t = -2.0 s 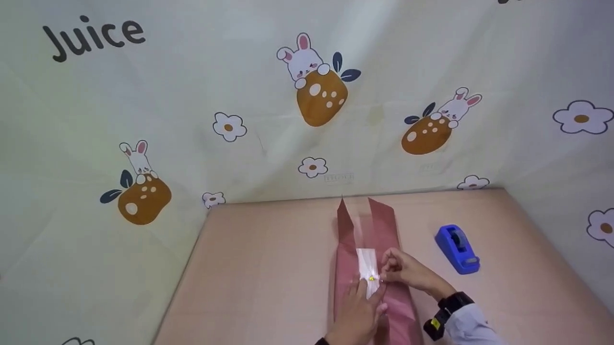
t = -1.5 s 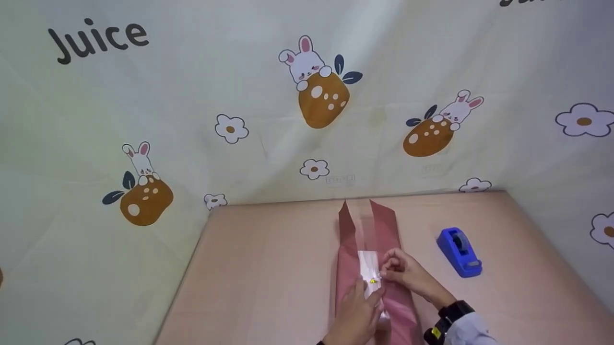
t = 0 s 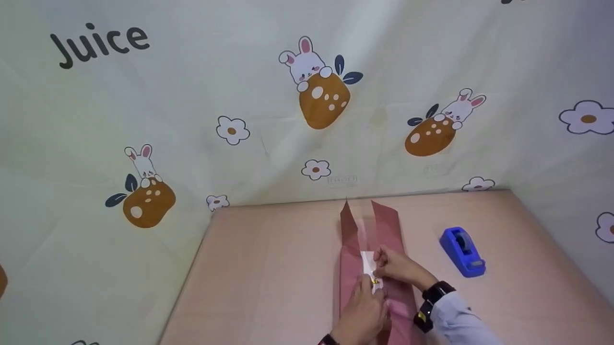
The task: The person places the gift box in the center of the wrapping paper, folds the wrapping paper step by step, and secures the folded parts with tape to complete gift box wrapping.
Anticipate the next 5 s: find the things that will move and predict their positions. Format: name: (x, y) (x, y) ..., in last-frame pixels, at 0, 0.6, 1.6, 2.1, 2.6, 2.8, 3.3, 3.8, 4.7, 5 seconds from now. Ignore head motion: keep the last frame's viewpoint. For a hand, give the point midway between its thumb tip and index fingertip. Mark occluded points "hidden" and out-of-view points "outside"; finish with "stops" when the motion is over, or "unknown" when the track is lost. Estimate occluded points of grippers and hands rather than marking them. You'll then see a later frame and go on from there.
piece of clear tape: hidden hidden hidden hidden hidden hidden (471, 260) (479, 266) (474, 283) (404, 287)
right hand: (372, 270) (368, 264) (367, 268) (373, 272) (459, 255) (473, 259) (471, 264) (475, 267) (471, 285) (407, 281)

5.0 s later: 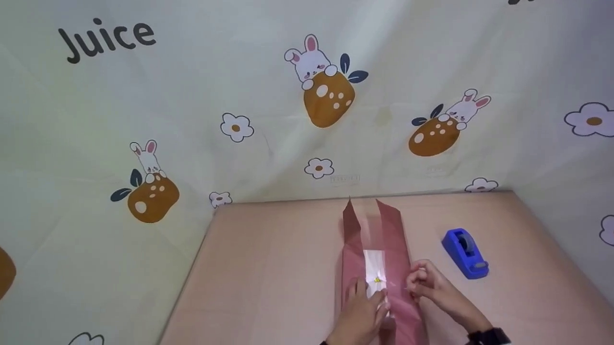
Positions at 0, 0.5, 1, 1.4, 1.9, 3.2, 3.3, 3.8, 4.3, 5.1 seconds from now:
piece of clear tape: (406, 287) (389, 286) (387, 287) (392, 284) (384, 285) (383, 284) (382, 285) (382, 285) (380, 286) hidden
left hand: (385, 300) (382, 308) (386, 310) (389, 319) (386, 317) (396, 312) (389, 311) (391, 315) (386, 316) (383, 282)
right hand: (408, 280) (389, 281) (390, 281) (391, 280) (384, 286) stops

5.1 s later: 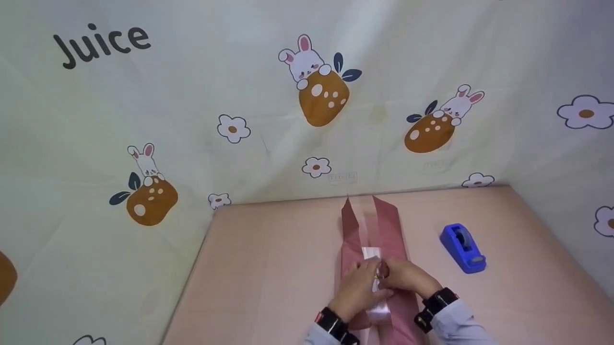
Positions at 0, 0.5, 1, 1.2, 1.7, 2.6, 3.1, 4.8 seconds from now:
gift box in pink wrapping paper: (377, 277) (376, 277) (376, 278) (377, 278) (377, 278) (376, 273) (374, 259) (376, 259)
left hand: (381, 278) (387, 287) (387, 286) (388, 285) (384, 288) (347, 295) (345, 280) (347, 276)
right hand: (378, 283) (376, 282) (386, 285) (387, 286) (394, 283) (402, 294) (400, 280) unknown

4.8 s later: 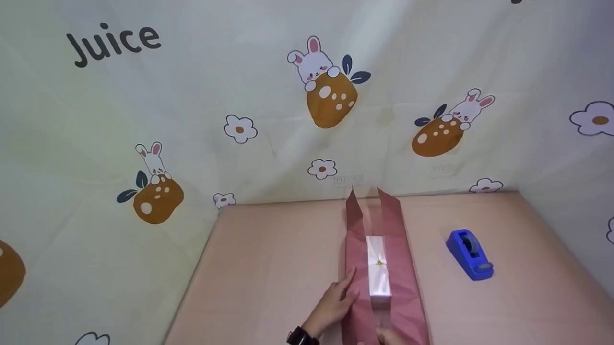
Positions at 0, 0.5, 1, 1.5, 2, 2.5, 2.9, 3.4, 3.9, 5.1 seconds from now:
left hand: (352, 280) (355, 287) (357, 291) (350, 288) (348, 308) (346, 314) (348, 315) (348, 314) (348, 317) (359, 322)

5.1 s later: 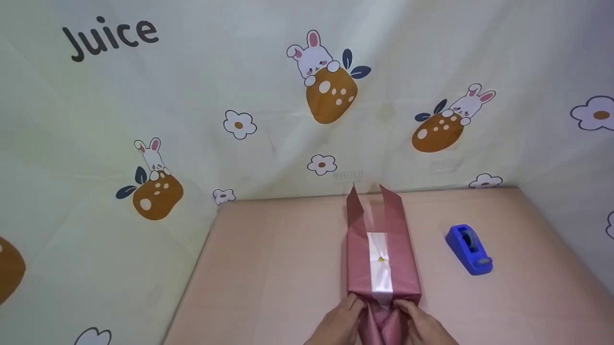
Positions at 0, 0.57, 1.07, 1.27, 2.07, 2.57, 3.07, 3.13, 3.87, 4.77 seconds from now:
gift box in pink wrapping paper: (382, 261) (382, 260) (382, 261) (383, 260) (381, 257) (381, 255) (381, 246) (381, 246) (377, 265) (376, 269)
left hand: (359, 316) (376, 316) (388, 337) (384, 329) (363, 321) (356, 305) (361, 288) (360, 287) (369, 301) (369, 293)
right hand: (395, 315) (393, 322) (393, 331) (391, 333) (388, 323) (393, 310) (396, 278) (396, 276) (393, 302) (388, 289)

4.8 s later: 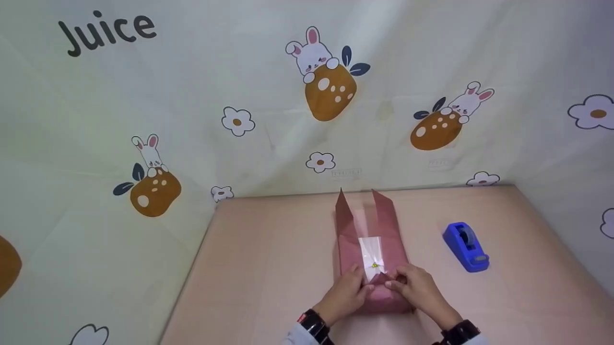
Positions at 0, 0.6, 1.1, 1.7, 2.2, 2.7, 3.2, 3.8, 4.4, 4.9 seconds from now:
piece of clear tape: hidden hidden hidden hidden hidden hidden (474, 255) (487, 266) (488, 277) (424, 276)
left hand: (367, 289) (366, 299) (366, 289) (398, 313) (391, 310) (391, 312) (391, 311) (391, 312) (392, 311) (388, 307)
right hand: (386, 286) (402, 293) (392, 289) (387, 277) (445, 261) (475, 258) (476, 259) (489, 263) (485, 279) unknown

